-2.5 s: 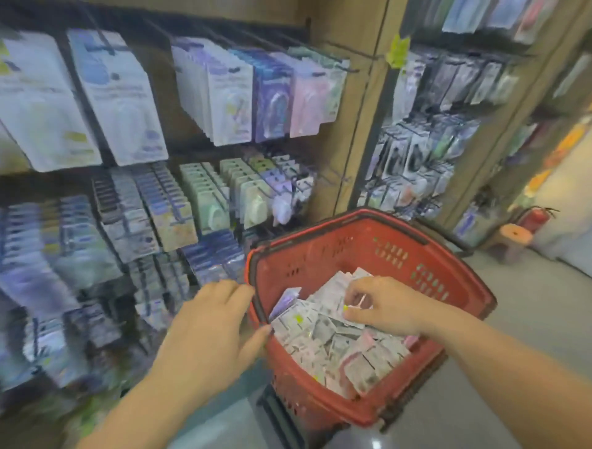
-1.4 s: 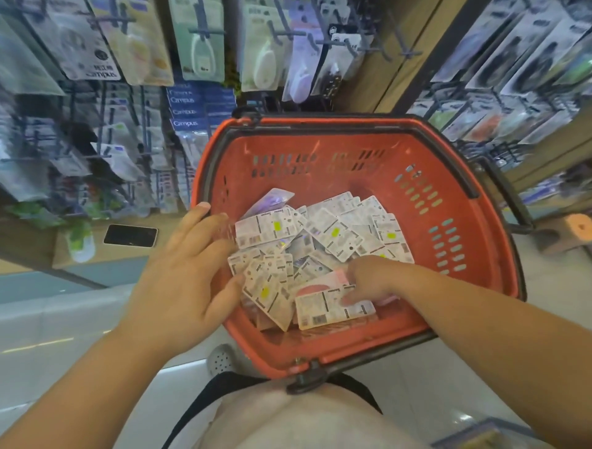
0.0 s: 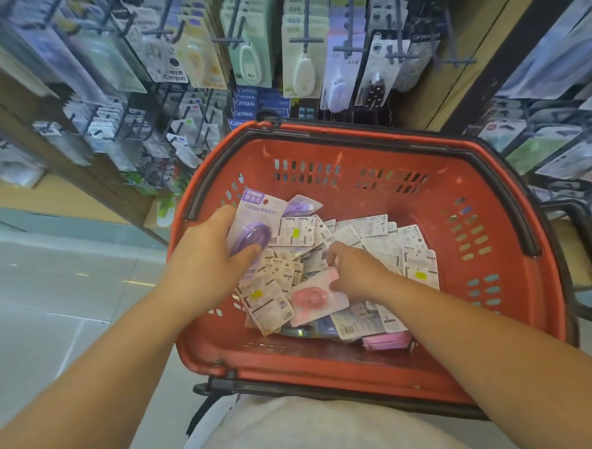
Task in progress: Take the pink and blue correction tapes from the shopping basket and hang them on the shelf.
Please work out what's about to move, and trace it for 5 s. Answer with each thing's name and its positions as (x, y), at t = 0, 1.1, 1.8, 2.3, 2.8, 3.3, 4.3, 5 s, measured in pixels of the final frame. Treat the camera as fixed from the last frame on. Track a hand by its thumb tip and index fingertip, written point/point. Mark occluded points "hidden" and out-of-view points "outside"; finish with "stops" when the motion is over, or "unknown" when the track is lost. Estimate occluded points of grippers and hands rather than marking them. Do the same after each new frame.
purple correction tape pack: (253, 231) (118, 212) (208, 169) (313, 164) hidden hidden hidden hidden
pink correction tape pack: (316, 296) (167, 235) (249, 200) (332, 190) (282, 181) (294, 194) hidden hidden
pink correction tape pack: hidden (260, 260) (306, 194) (365, 200) (298, 234) (302, 249) (321, 236) hidden
pink correction tape pack: hidden hidden hidden hidden (397, 303) (401, 276) (376, 236) (298, 231)
left hand: (258, 244)/(242, 231) (184, 231)/(144, 213) (263, 186)/(231, 177) (359, 179)/(343, 181) (320, 232)/(292, 206) (323, 240)/(294, 218) (345, 230)/(344, 217) (296, 243)/(294, 211)
right hand: (333, 286)/(329, 265) (257, 274)/(267, 256) (312, 168)/(319, 186) (377, 201)/(379, 174) (391, 264)/(414, 272) (378, 275)/(397, 268) (375, 218)/(364, 203) (372, 246)/(372, 225)

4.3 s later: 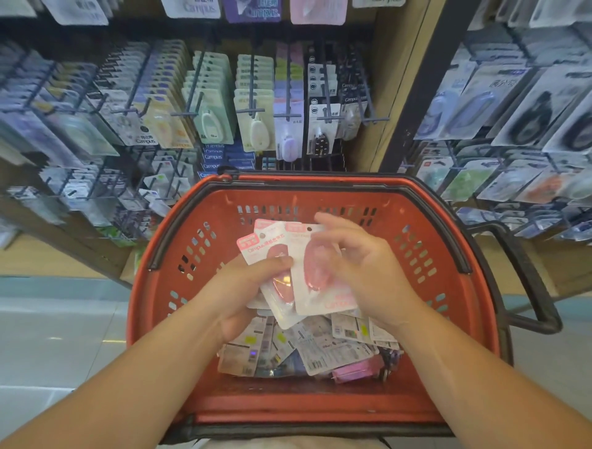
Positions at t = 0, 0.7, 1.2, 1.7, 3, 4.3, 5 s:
pink correction tape pack: (321, 268) (254, 271) (255, 282) (258, 290) (242, 282) (252, 258) hidden
pink correction tape pack: hidden hidden hidden hidden (291, 320) (285, 231) (260, 262)
left hand: (295, 265)/(296, 254) (255, 282)/(250, 252) (261, 292)/(242, 258) (266, 297)/(243, 259) (248, 286)/(228, 257) (283, 241)/(279, 221) (277, 259)/(255, 240)
right hand: (320, 253)/(306, 241) (332, 277)/(332, 258) (365, 329)/(368, 280) (346, 280)/(354, 279) (304, 335)/(307, 313) (291, 251)/(299, 226) (345, 296)/(355, 288)

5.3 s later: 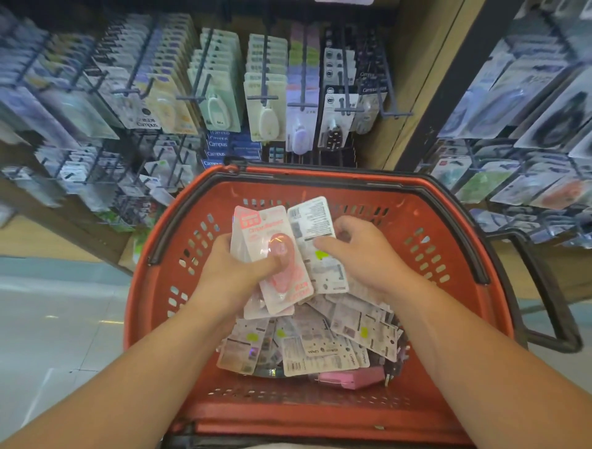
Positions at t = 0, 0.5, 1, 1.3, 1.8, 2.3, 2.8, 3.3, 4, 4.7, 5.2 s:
pink correction tape pack: (276, 259) (270, 251) (170, 149) outside outside hidden hidden hidden hidden hidden hidden
blue correction tape pack: (317, 245) (309, 241) (309, 107) (156, 30) outside outside hidden hidden hidden outside outside
left hand: (288, 261)/(268, 243) (294, 252)/(289, 232) (195, 150)/(157, 115) outside outside unknown
right hand: (311, 238)/(325, 244) (313, 234)/(302, 231) (297, 130)/(301, 104) (208, 92)/(211, 50) outside outside unknown

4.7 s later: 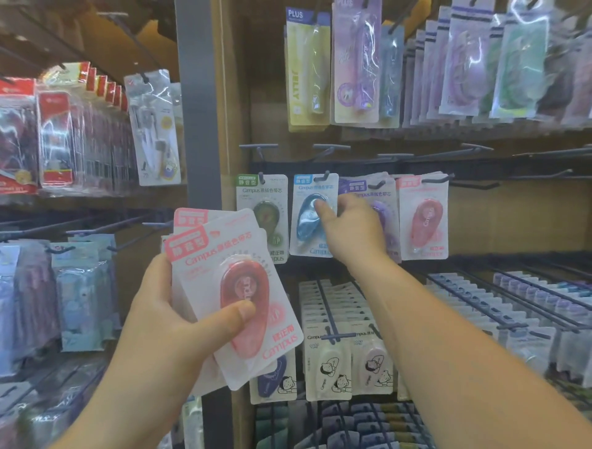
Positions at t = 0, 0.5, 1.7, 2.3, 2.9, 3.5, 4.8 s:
pink correction tape pack: hidden hidden (324, 265) (365, 258) (362, 261) (362, 263) (351, 258)
pink correction tape pack: hidden hidden (364, 297) (417, 291) (411, 289) (412, 292) (472, 223)
pink correction tape pack: (240, 301) (244, 317) (407, 275) (462, 221) (438, 221) (457, 219) hidden
blue correction tape pack: (314, 215) (312, 216) (338, 204) stops
left hand: (244, 331)/(222, 251) (249, 348)/(228, 264) (396, 316)/(351, 258) (436, 301)/(377, 245) (429, 304)/(375, 250) (429, 306)/(381, 252) (397, 287)/(361, 246)
right hand: (320, 196)/(325, 202) (325, 232)/(321, 244) (422, 293)/(397, 283) (467, 232)/(462, 228) (447, 223)/(442, 228) (456, 256)/(447, 249) (467, 234)/(473, 218)

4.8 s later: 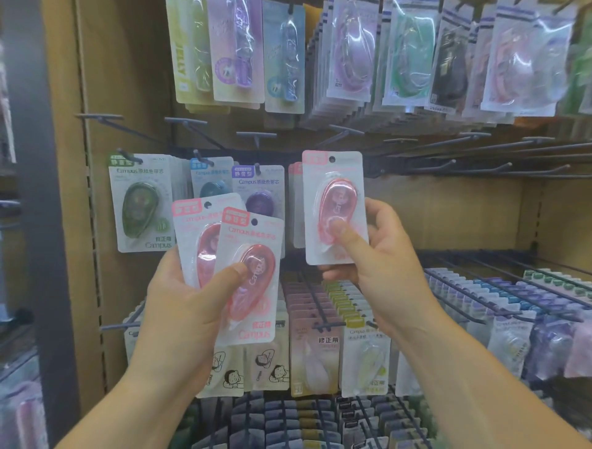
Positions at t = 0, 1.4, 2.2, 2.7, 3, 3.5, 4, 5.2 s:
purple correction tape pack: hidden hidden (221, 234) (219, 226) (240, 217) (267, 228) (257, 212) (256, 213)
pink correction tape pack: (204, 243) (259, 243) (264, 257) (265, 246) (292, 231) (340, 212) (341, 209) (320, 209)
pink correction tape pack: (252, 276) (300, 280) (335, 205) (321, 207) (336, 200) hidden hidden hidden
pink correction tape pack: (335, 208) (325, 197) hidden hidden hidden hidden hidden hidden
left hand: (247, 273)/(229, 231) (290, 271)/(279, 234) (269, 270)/(248, 227) (263, 256)/(243, 217) (289, 243)/(260, 202) (288, 244)/(279, 215) (262, 224)/(264, 213) (261, 227)/(259, 227)
right hand: (334, 221)/(345, 204) (312, 281)/(311, 267) (341, 197)/(337, 202) (322, 203)/(328, 215) (328, 219)/(339, 210) (338, 223)/(331, 214) (343, 214)/(336, 210) (322, 214)/(315, 222)

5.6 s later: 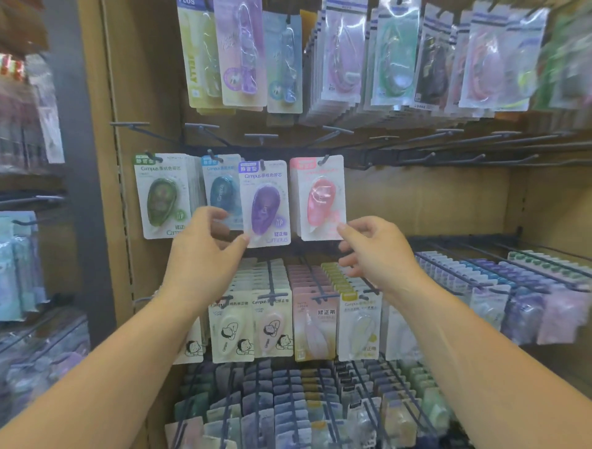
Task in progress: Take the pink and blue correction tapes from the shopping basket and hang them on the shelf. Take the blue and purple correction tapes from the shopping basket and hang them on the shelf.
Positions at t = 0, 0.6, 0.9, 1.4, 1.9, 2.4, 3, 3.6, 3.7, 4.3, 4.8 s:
left hand: (245, 233)/(228, 214) outside outside outside outside outside outside outside outside outside outside
right hand: (341, 221)/(343, 226) outside outside outside outside outside outside outside outside outside outside

